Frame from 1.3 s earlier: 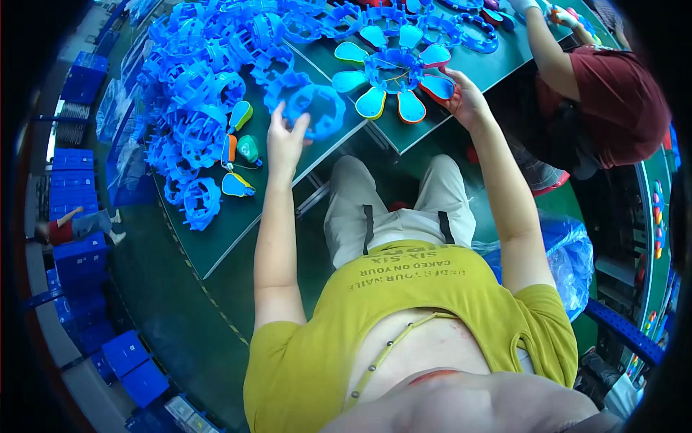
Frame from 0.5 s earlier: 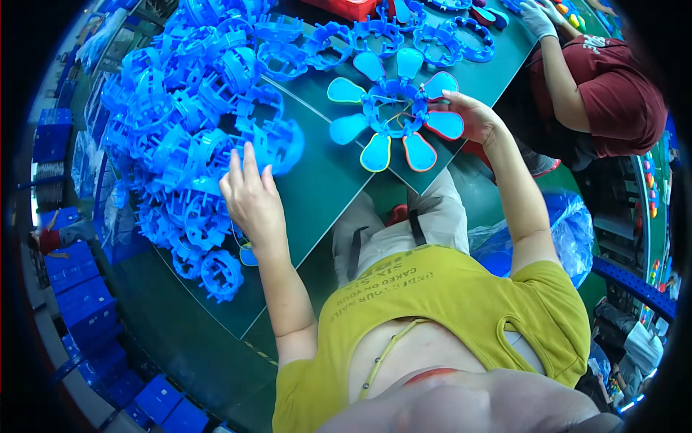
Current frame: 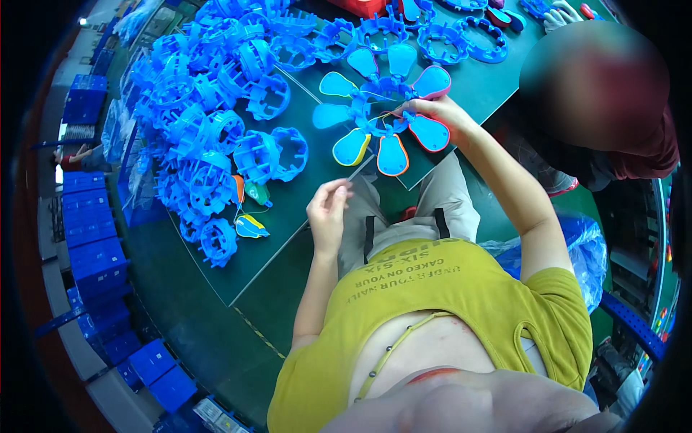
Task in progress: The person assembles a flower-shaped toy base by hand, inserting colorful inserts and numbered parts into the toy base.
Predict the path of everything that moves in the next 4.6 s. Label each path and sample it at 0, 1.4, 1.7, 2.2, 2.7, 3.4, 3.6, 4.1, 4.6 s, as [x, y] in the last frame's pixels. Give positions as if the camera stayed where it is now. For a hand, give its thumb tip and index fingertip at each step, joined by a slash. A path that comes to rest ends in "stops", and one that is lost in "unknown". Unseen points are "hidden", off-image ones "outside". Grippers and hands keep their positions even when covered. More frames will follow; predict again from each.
flower-shaped toy base with colorful petals: [382, 106] [318, 145] [295, 159] [279, 152] [284, 138] [247, 169] [272, 208] [298, 225] [318, 193]
left hand: [342, 188]/[345, 181] [285, 143]/[322, 117] [282, 137]/[310, 120] [225, 111]/[232, 99] [203, 96]/[210, 79] [250, 178]/[269, 152] [275, 224]/[292, 203] [288, 257]/[305, 220] [321, 213]/[328, 178]
right hand: [404, 106]/[401, 104] [387, 157]/[370, 149] outside outside outside [438, 160]/[446, 128] [454, 136]/[464, 75] [402, 145]/[409, 86] [447, 153]/[394, 108]

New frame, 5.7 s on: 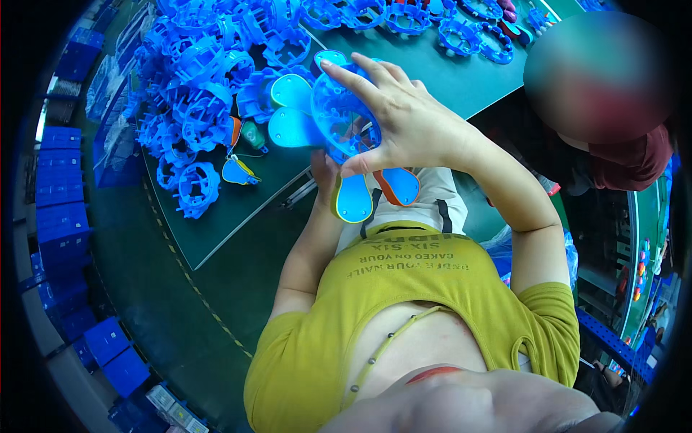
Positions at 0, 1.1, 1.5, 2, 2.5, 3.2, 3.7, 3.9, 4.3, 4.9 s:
flower-shaped toy base with colorful petals: [343, 131] [352, 132] [357, 134] [354, 132] [354, 133] [373, 107] [411, 102] [420, 99] [412, 114] [406, 128]
blue round cover ring with pegs: [350, 109] [361, 112] [363, 113] [361, 112] [361, 115] [371, 85] [415, 74] [413, 74] [422, 91] [421, 114]
left hand: [311, 130]/[343, 104] [348, 141]/[351, 114] [346, 143]/[353, 116] [316, 132]/[344, 105] [324, 131]/[342, 105] [351, 112]/[369, 90] [355, 99]/[356, 99] [328, 80]/[313, 53] [394, 159]/[436, 64] [410, 178]/[413, 64]
right hand: [348, 172]/[326, 64] [358, 162]/[340, 56] [360, 166]/[341, 68] [358, 164]/[344, 70] [355, 166]/[342, 66] [430, 89]/[392, 79] [444, 110]/[405, 99] [459, 105]/[421, 95] [441, 88]/[399, 87] [422, 96]/[394, 96]

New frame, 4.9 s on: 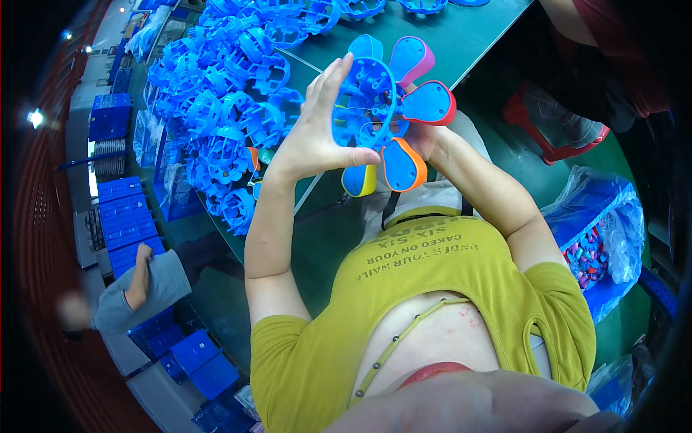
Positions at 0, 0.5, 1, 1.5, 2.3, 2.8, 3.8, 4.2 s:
blue round cover ring with pegs: [362, 104] [360, 105] [355, 112] [345, 112] [352, 107] [358, 104] [373, 106] [361, 113]
left hand: [379, 168]/[345, 57] [384, 163]/[341, 62] [378, 180]/[332, 68] [368, 179]/[327, 65] [380, 163]/[331, 61] [392, 158]/[345, 60] [414, 126]/[386, 56] [376, 106]/[374, 61]
right hand: [389, 76]/[361, 87] [390, 68]/[357, 82] [381, 75]/[355, 78] [369, 91]/[354, 74] [375, 78]/[352, 83] [378, 80]/[360, 72] [397, 63]/[358, 84] [395, 84]/[370, 101]

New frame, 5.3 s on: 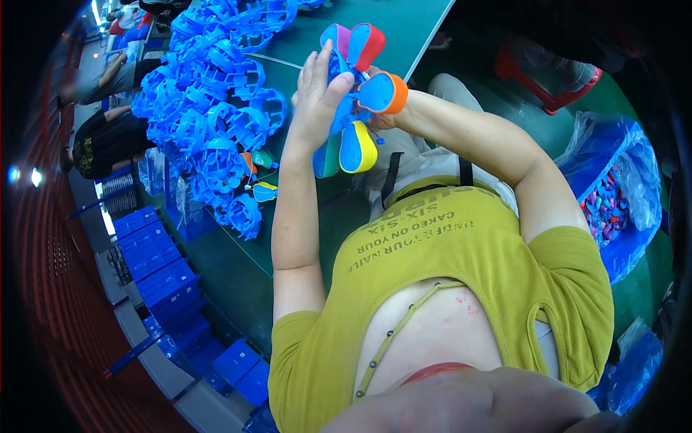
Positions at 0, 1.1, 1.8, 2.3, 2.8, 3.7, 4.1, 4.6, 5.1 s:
flower-shaped toy base with colorful petals: [350, 97] [332, 86] [321, 82] [326, 89] [329, 94] [350, 87] [354, 68] [336, 59] [327, 70]
blue round cover ring with pegs: [335, 93] [313, 85] [300, 83] [306, 93] [313, 97] [345, 83] [355, 70] [318, 67] [325, 74]
left hand: [347, 79]/[328, 44] [299, 55]/[301, 39] [282, 61]/[289, 40] [288, 68]/[291, 44] [297, 76]/[298, 48] [402, 97]/[331, 35] [392, 63]/[313, 17] [314, 76]/[320, 42] [293, 71]/[318, 46]
right hand: [342, 60]/[326, 86] [337, 47]/[315, 76] [323, 90]/[321, 64] [327, 94]/[325, 73] [325, 103]/[324, 72] [359, 57]/[324, 61] [374, 44]/[339, 36] [350, 2]/[325, 1] [364, 31]/[361, 31]

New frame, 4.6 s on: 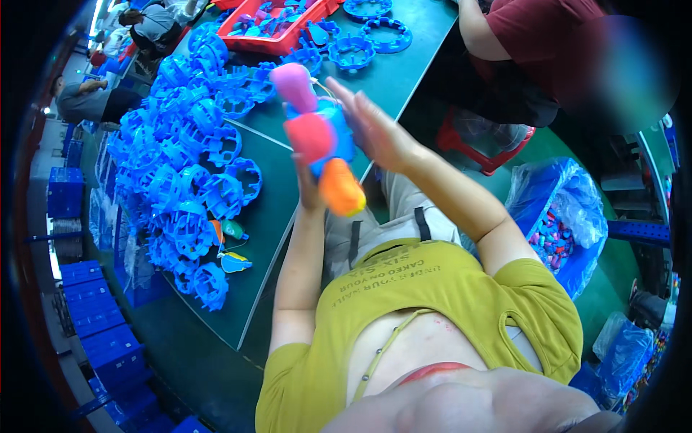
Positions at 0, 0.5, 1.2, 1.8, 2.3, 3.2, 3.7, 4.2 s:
flower-shaped toy base with colorful petals: [322, 136] [312, 146] [302, 113] [283, 105] [279, 104] stops
blue notched base ring: [302, 63] [302, 63] [302, 63] [299, 57] [286, 47] [340, 120] [352, 130] [346, 124]
left hand: [307, 150]/[311, 119] [285, 143]/[308, 123] [300, 175]/[295, 168] [304, 141]/[284, 123] [327, 128]/[309, 103] [363, 143]/[354, 137] [366, 160]/[358, 156] [362, 154]/[356, 147]
right hand: [359, 91]/[329, 83] [352, 114]/[347, 113] [336, 93]/[339, 92] [324, 61]/[317, 55] [322, 59]/[316, 54] [374, 58]/[366, 51] outside outside

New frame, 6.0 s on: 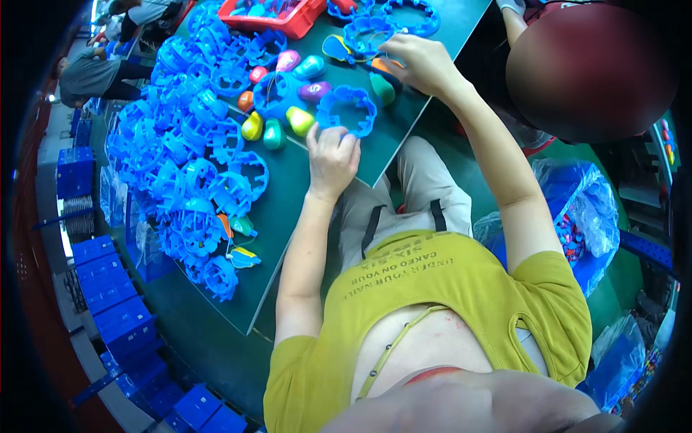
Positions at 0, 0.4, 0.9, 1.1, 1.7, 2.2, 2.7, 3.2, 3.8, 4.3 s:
blue notched base ring: [346, 113] [351, 114] [346, 116] [342, 116] [349, 120] [350, 119] [349, 122] [348, 128] stops
orange and blue petal insert: [387, 66] [391, 63] [397, 58] [416, 107] [395, 110] [395, 114] [395, 117] stops
lime and blue petal insert: hidden [396, 75] [396, 75] [396, 75] [396, 75] [396, 75] [396, 75] [393, 53] [394, 62] [394, 62]
yellow and blue petal insert: [337, 48] [340, 46] [340, 46] [340, 46] [340, 46] [340, 46] [340, 46] [340, 46] [340, 46] [311, 26]
left hand: [360, 139]/[355, 136] [367, 142]/[352, 127] [353, 144]/[350, 132] [346, 146]/[343, 134] [354, 149]/[353, 140] [355, 148]/[354, 139] [355, 154]/[355, 145] [353, 160]/[352, 150] stops
right hand: [396, 50]/[395, 41] [381, 36]/[377, 29] [397, 50]/[385, 47] [417, 91]/[399, 91] [381, 118]/[379, 103] [384, 120]/[384, 113] [389, 112]/[389, 105] [404, 52]/[391, 43] [372, 31]/[366, 29] [331, 35]/[323, 32]

